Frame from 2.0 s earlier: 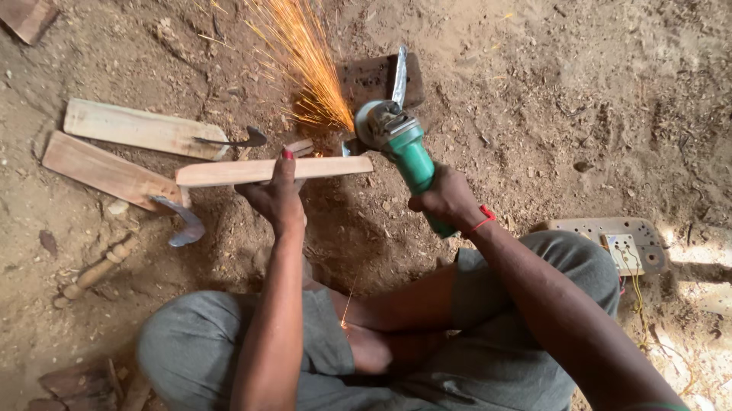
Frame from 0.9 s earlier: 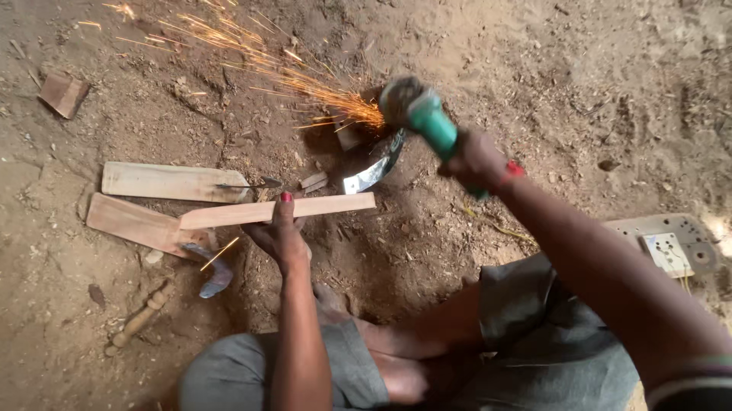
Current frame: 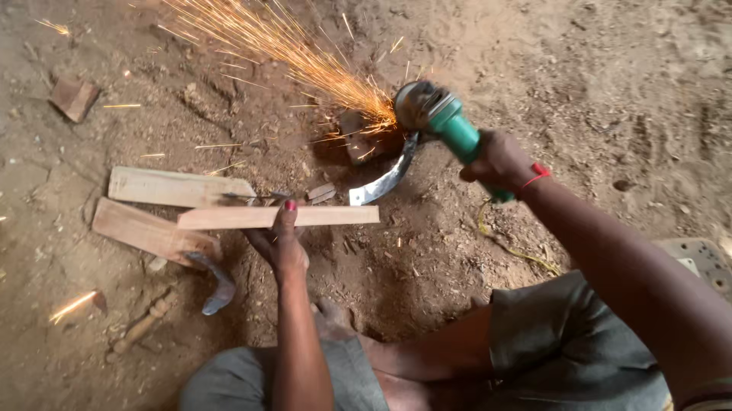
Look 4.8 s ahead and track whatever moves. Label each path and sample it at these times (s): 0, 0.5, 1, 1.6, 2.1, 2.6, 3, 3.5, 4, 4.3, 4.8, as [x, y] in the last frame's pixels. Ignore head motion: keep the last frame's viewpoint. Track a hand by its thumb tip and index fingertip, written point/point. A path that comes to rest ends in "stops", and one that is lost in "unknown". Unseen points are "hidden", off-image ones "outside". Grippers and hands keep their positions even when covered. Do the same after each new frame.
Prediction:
green angle grinder: [454, 132] [503, 148] [512, 153] [439, 165] [436, 186] [436, 168] [436, 171] [427, 156] [424, 152] [468, 126] [459, 126]
curved blade on pale peach wooden base: [282, 216] [274, 230] [384, 294] [395, 264] [397, 267] [402, 268] [400, 268] [398, 261] [396, 264] stops
left hand: [290, 203]/[236, 199] [275, 218]/[236, 198] [362, 325]/[397, 280] [425, 306]/[421, 285] [427, 299]/[427, 283] [431, 303]/[433, 291] [432, 296]/[433, 288] [438, 298]/[434, 287] [434, 302]/[430, 288] [427, 302]/[417, 280] [423, 300]/[414, 278]
right hand: [465, 173]/[473, 148] [500, 202]/[506, 175] [506, 210]/[509, 179] [459, 206]/[457, 182] [456, 221]/[453, 186] [449, 212]/[453, 182] [447, 210]/[455, 179] [442, 200]/[451, 170] [444, 193]/[452, 167] [471, 169]/[485, 146] [468, 170]/[478, 150]

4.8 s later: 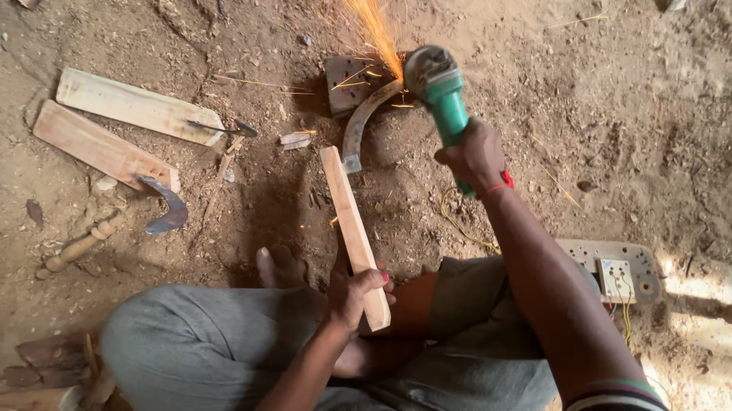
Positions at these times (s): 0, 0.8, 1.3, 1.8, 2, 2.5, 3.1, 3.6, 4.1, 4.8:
green angle grinder: [447, 112] [445, 118] [413, 149] [413, 151] [408, 159] [410, 151] [429, 129] [420, 139] [413, 143] [473, 124]
curved blade on pale peach wooden base: [355, 234] [360, 237] [348, 237] [347, 239] [348, 242] [353, 239] [368, 246] [367, 246] [366, 248] [262, 181]
left hand: [379, 277]/[374, 255] [384, 276]/[380, 253] [367, 283]/[360, 251] [367, 286]/[368, 269] [367, 282]/[370, 268] [377, 274]/[380, 265] [395, 281]/[400, 277] [394, 282]/[401, 281] [389, 285]/[398, 282] [268, 196]/[252, 153]
right hand: [447, 158]/[461, 140] [439, 159]/[461, 137] [428, 189]/[427, 158] [428, 201]/[433, 167] [426, 203]/[431, 171] [424, 190]/[432, 157] [425, 174]/[442, 143] [423, 184]/[437, 162] [421, 188]/[433, 164] [459, 171]/[467, 148]

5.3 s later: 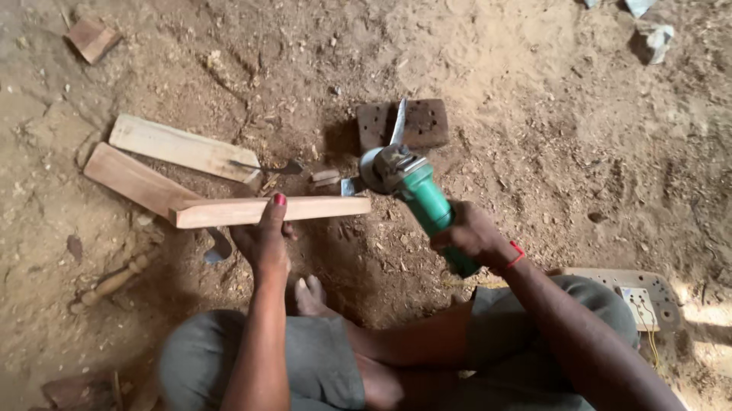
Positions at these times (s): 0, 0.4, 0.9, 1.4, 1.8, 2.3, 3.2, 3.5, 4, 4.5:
green angle grinder: [423, 203] [425, 200] [452, 126] [416, 206] [448, 146] [469, 167] [438, 205] [451, 189] [478, 176] [454, 144]
curved blade on pale peach wooden base: [274, 210] [265, 204] [267, 201] [267, 205] [274, 206] [376, 292] [412, 307] [417, 310] [407, 305] [267, 222]
left hand: [277, 198]/[253, 192] [268, 190]/[249, 186] [269, 189]/[249, 184] [270, 190]/[242, 180] [278, 193]/[248, 178] [383, 292]/[371, 275] [420, 308]/[425, 303] [426, 310]/[426, 302] [410, 310]/[396, 276] [264, 211]/[243, 208]
right hand: [433, 242]/[433, 219] [435, 237]/[436, 212] [459, 166]/[469, 147] [427, 242]/[427, 222] [462, 180]/[468, 161] [479, 206]/[477, 188] [449, 240]/[450, 217] [457, 224]/[464, 205] [476, 214]/[482, 196] [458, 184]/[466, 167]

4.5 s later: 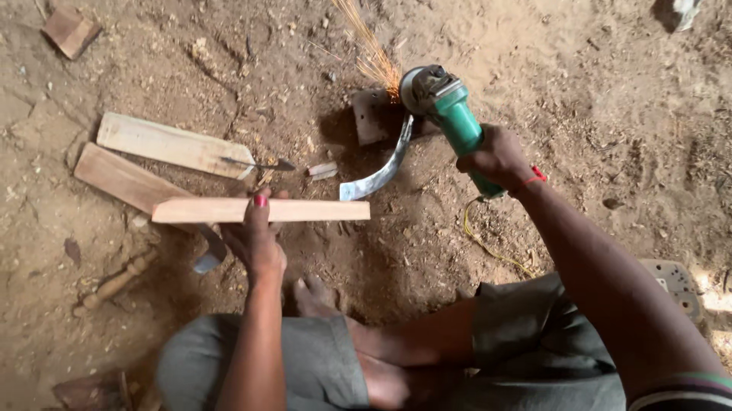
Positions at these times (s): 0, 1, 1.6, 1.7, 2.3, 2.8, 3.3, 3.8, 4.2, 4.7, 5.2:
green angle grinder: [456, 126] [450, 137] [449, 196] [443, 207] [428, 224] [427, 217] [428, 217] [428, 217] [440, 213] [452, 176] [442, 151]
curved blade on pale peach wooden base: [264, 210] [267, 206] [292, 240] [309, 249] [317, 264] [345, 288] [304, 242] [328, 282] [365, 299] [380, 254] [386, 249]
left hand: [259, 198]/[239, 196] [261, 194]/[235, 191] [331, 249]/[262, 203] [345, 261]/[286, 218] [351, 274]/[300, 235] [375, 304]/[329, 270] [308, 243]/[271, 218] [361, 292]/[308, 254] [392, 324]/[371, 303] [403, 278]/[405, 278] [406, 282]/[407, 286]
right hand: [461, 168]/[470, 150] [459, 176]/[467, 152] [461, 241]/[462, 214] [458, 255]/[459, 224] [448, 260]/[444, 230] [449, 257]/[443, 228] [444, 258]/[439, 224] [443, 258]/[439, 226] [458, 258]/[455, 232] [467, 222]/[466, 198] [452, 195]/[460, 175]

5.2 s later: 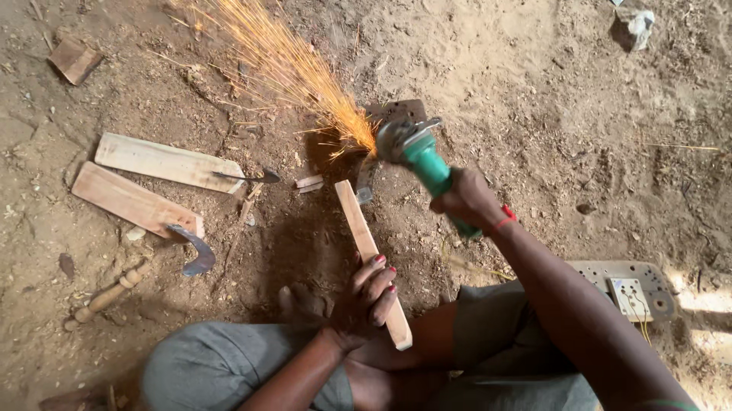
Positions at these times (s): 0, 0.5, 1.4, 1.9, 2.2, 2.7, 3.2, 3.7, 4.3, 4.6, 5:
green angle grinder: [429, 169] [425, 174] [487, 159] [619, 142] [632, 135] [630, 121] [581, 112] [533, 171] [518, 151] [497, 163] [514, 148]
curved blade on pale peach wooden base: [373, 261] [373, 266] [370, 254] [310, 124] [380, 154] [356, 175] [347, 173] [297, 282] [264, 291] [260, 306] [260, 306]
curved blade on reddish wooden base: [138, 204] [138, 204] [138, 204] [138, 204] [138, 204] [138, 204] [138, 204] [138, 204] [138, 204] [138, 204] [104, 208]
left hand: [393, 292]/[391, 295] [393, 293]/[392, 292] [399, 264]/[367, 246] [377, 146]/[280, 116] [419, 128]/[357, 83] [379, 140]/[334, 88] [370, 148]/[321, 96] [321, 283]/[308, 235] [266, 302]/[255, 298] [164, 301]/[159, 287] [127, 224]/[136, 194]
right hand: [439, 210]/[447, 190] [435, 210]/[443, 192] [473, 192]/[476, 179] [570, 178]/[572, 158] [586, 171]/[585, 152] [582, 158]/[580, 140] [543, 160]/[538, 147] [524, 181]/[516, 160] [506, 182]/[512, 155] [502, 173]/[506, 152] unknown

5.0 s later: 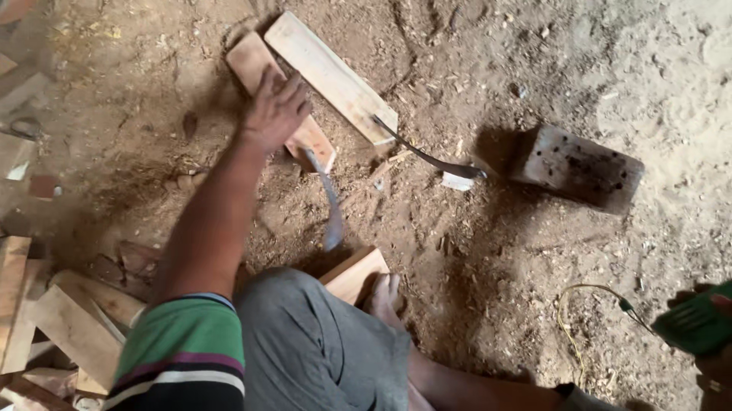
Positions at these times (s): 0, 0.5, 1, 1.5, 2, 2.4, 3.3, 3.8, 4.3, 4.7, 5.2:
green angle grinder: outside outside outside outside [671, 255] [639, 242] [619, 239] [621, 250] [628, 236] [611, 251] [610, 241]
curved blade on reddish wooden base: [282, 105] [277, 310] outside [557, 329] [508, 268] [504, 268] [502, 264] [510, 267] [517, 265] [511, 271] [497, 263]
left hand: [280, 124]/[304, 98] [305, 275]/[274, 187] outside/[610, 392] [525, 347]/[510, 277] [504, 305]/[468, 264] [489, 302]/[478, 307] [482, 298]/[469, 305] [493, 294]/[481, 300] [492, 297]/[478, 303] [495, 297]/[476, 300] [474, 301]/[462, 300]

